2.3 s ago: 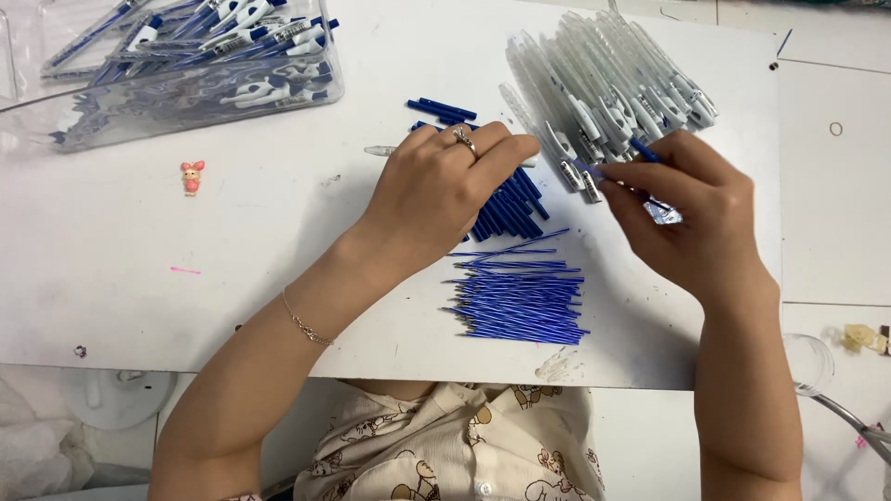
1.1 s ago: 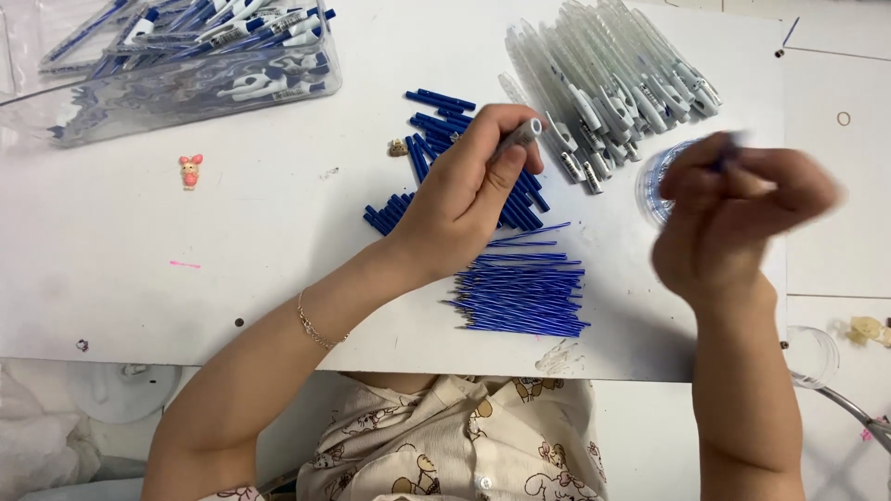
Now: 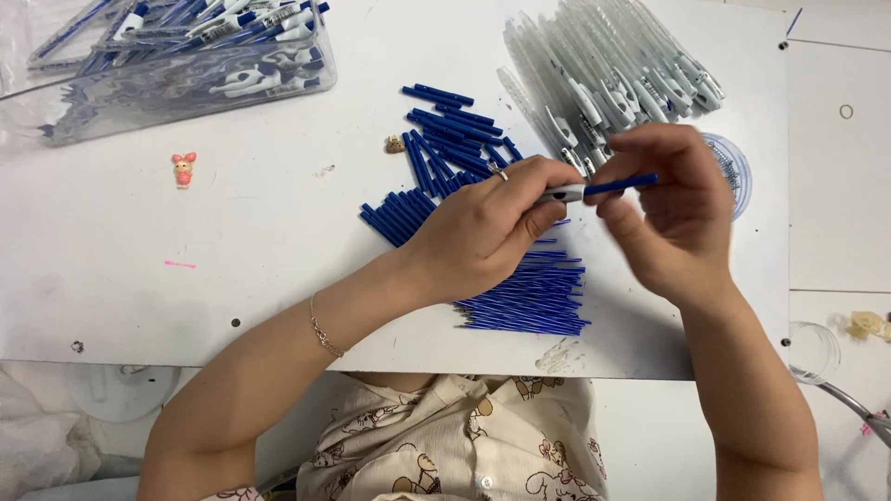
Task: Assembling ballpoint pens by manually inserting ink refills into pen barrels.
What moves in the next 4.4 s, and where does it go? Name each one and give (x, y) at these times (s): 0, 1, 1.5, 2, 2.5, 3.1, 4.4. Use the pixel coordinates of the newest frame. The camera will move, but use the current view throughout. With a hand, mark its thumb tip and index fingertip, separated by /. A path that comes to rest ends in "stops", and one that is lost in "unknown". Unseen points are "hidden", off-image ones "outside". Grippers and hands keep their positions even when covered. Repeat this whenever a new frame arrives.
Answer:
thin blue ink refill: (514, 238) (514, 238) (514, 238) (546, 233) (525, 208) (473, 143) (489, 147)
left hand: (561, 210)/(577, 185) (325, 19)/outside (394, 67)/(400, 38) (505, 235)/(514, 230) (513, 205)/(540, 206) (495, 163)/(508, 156) (495, 166)/(514, 156)
right hand: (603, 204)/(618, 154) (545, 252)/(544, 244) (682, 197)/(697, 174) (715, 199)/(710, 179) (613, 186)/(615, 178) (545, 242)/(545, 232) (550, 241)/(558, 236)

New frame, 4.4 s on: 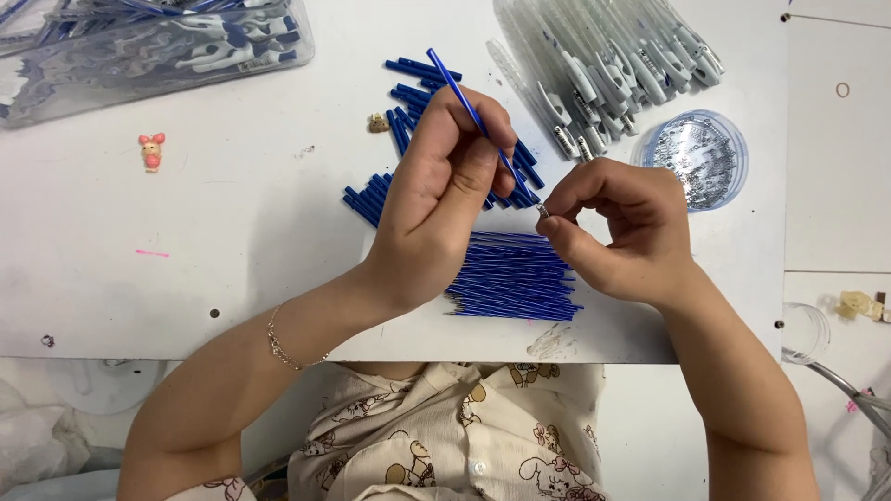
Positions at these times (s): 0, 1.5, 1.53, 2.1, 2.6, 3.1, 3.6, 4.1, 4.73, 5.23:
thin blue ink refill: (484, 129) (489, 137) (491, 136) (730, 81) (754, 141) (740, 134) (721, 133) (622, 39) hidden hidden
small metal spring: (543, 212) (542, 210) (541, 209) (609, 150) (645, 123) (628, 137) hidden hidden hidden hidden
clear pen barrel with white clip: (530, 99) (530, 99) (530, 99) (538, 86) (534, 106) (572, 127) (578, 137) (531, 101) (504, 109) (495, 134)
short blue plastic tube: hidden hidden hidden hidden hidden hidden hidden hidden (543, 181) (577, 128)
left hand: (491, 150)/(513, 139) (501, 160)/(519, 148) (505, 162)/(523, 151) (539, 115)/(581, 91) (549, 143)/(580, 137) (567, 121)/(607, 108) (578, 132)/(617, 124) (538, 107)/(577, 68) (507, 103)/(551, 87) (507, 135)/(545, 131)
right hand: (549, 230)/(558, 224) (547, 228)/(560, 227) (547, 225)/(557, 222) (630, 144)/(631, 132) (688, 127)/(680, 119) (684, 135)/(684, 131) (660, 138)/(657, 132) (543, 209)/(540, 164) (555, 189)/(553, 178) (604, 125)/(603, 122)

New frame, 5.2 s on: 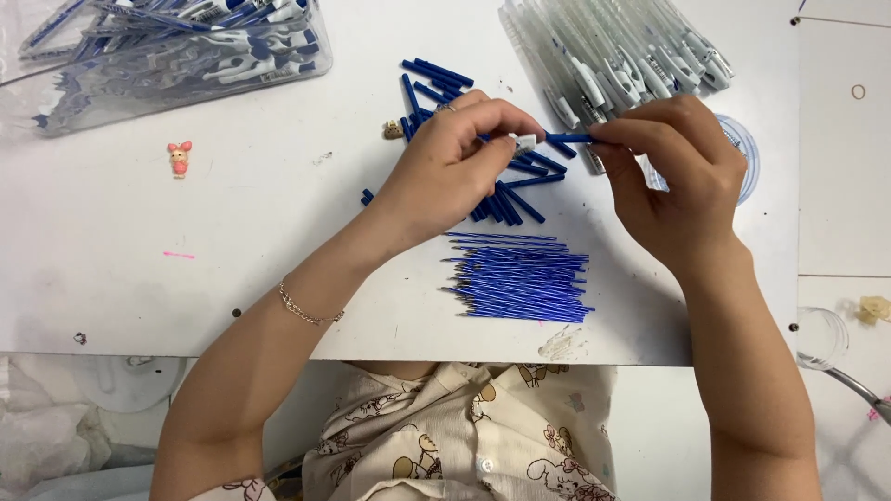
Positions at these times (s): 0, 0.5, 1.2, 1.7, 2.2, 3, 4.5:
clear pen barrel with white clip: (494, 145) (517, 176) hidden hidden hidden hidden hidden
short blue plastic tube: (574, 138) (574, 168) hidden hidden hidden hidden hidden
clear pen barrel with white clip: (542, 72) (542, 72) (542, 72) (542, 72) (542, 72) (547, 80) (506, 171)
left hand: (505, 146)/(542, 141) (536, 179)/(544, 156) unknown
right hand: (600, 136)/(598, 133) (582, 160)/(584, 162) (601, 138)/(594, 140) (622, 143)/(615, 146) (708, 177)/(705, 154) (716, 175)/(707, 143) (628, 133)/(625, 129)

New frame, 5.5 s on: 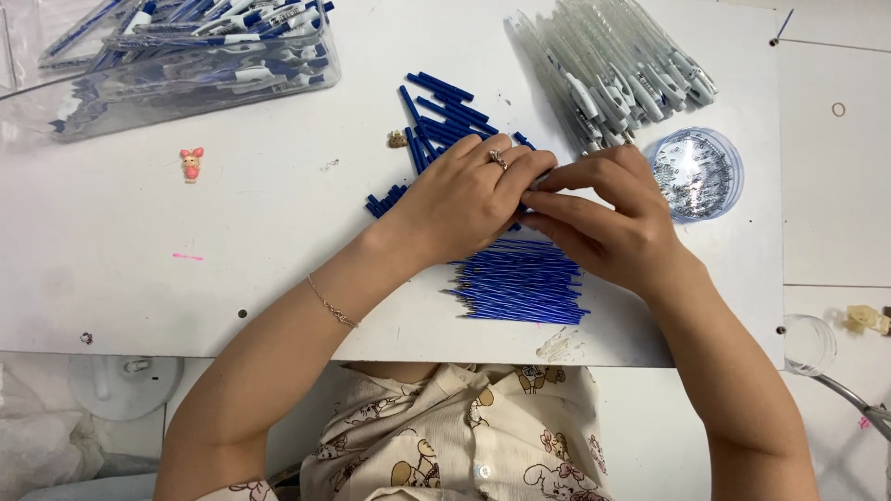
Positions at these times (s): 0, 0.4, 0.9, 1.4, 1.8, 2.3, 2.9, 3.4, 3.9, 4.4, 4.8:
clear pen barrel with white clip: (508, 182) (501, 171) (509, 175) (512, 173) (513, 184) (521, 175) (515, 176) (488, 147) (488, 157) (495, 166) (496, 167)
short blue plastic tube: hidden (567, 166) (601, 159) (602, 158) (563, 185) (578, 171) (568, 186) hidden hidden hidden hidden
thin blue ink refill: hidden hidden hidden hidden hidden hidden hidden (535, 263) (574, 174) (579, 158) (580, 157)
left hand: (532, 190)/(550, 153) (529, 176)/(540, 144) (526, 176)/(540, 150) (530, 178)/(540, 152) (543, 183)/(556, 169) (542, 180)/(542, 156) (535, 182)/(538, 148) (489, 142)/(493, 135) (485, 152)/(488, 147) (491, 160)/(496, 153) (495, 159)/(499, 153)
right hand: (534, 204)/(531, 199) (606, 156)/(614, 164) (648, 139)/(649, 143) (650, 140)/(652, 145) (566, 171)/(572, 184) (588, 160)/(590, 168) (583, 201)/(608, 197) (535, 280)/(524, 263) (623, 171)/(623, 168) (632, 148)/(635, 158) (628, 147)/(630, 156)

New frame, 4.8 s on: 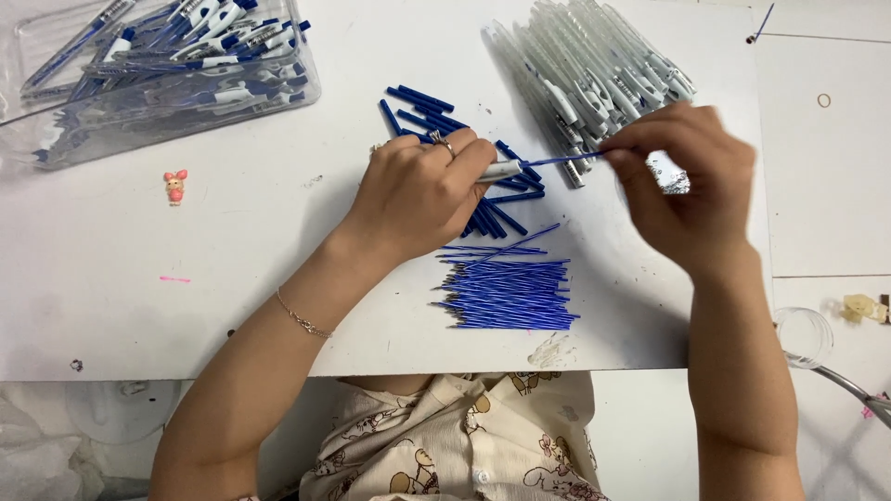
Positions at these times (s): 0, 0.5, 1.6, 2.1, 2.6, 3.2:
clear pen barrel with white clip: (476, 174) (490, 192) (479, 177) (488, 200) hidden hidden
short blue plastic tube: hidden hidden (575, 158) (541, 194) hidden hidden
thin blue ink refill: (560, 160) (541, 182) (528, 168) hidden hidden hidden
left hand: (476, 166)/(479, 160) (506, 184)/(500, 181) (496, 173)/(496, 158) (492, 178)/(500, 178) unknown
right hand: (606, 149)/(608, 157) (545, 191)/(548, 182) (619, 135)/(613, 153) (536, 190)/(543, 193) (657, 161)/(658, 154) (671, 182)/(671, 169)

